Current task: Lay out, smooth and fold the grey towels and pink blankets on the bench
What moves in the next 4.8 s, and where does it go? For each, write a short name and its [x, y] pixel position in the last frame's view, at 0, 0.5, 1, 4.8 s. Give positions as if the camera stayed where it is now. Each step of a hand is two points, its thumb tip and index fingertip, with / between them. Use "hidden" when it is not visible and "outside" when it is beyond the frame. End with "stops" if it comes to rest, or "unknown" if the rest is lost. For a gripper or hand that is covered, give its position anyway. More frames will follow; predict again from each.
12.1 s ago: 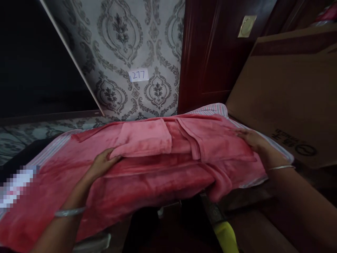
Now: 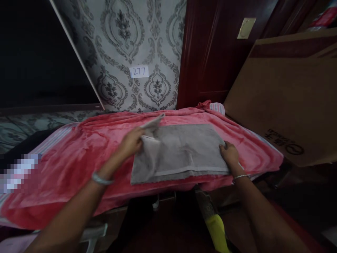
grey towel: [179, 151] [158, 154] stops
left hand: [139, 141]/[144, 141] [78, 167]/[80, 166] [100, 182]/[107, 170] [119, 160]/[123, 155]
right hand: [221, 145]/[224, 141] [221, 148]/[224, 142] [214, 169]/[208, 159] [187, 150]/[175, 137]

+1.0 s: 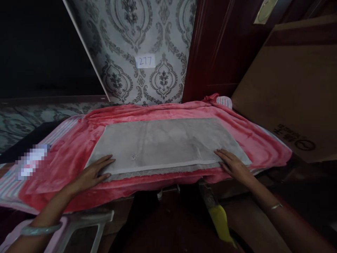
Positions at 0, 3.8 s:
left hand: [109, 172]/[115, 161] [128, 151]/[131, 147]
right hand: [221, 162]/[214, 152] [198, 143]/[185, 128]

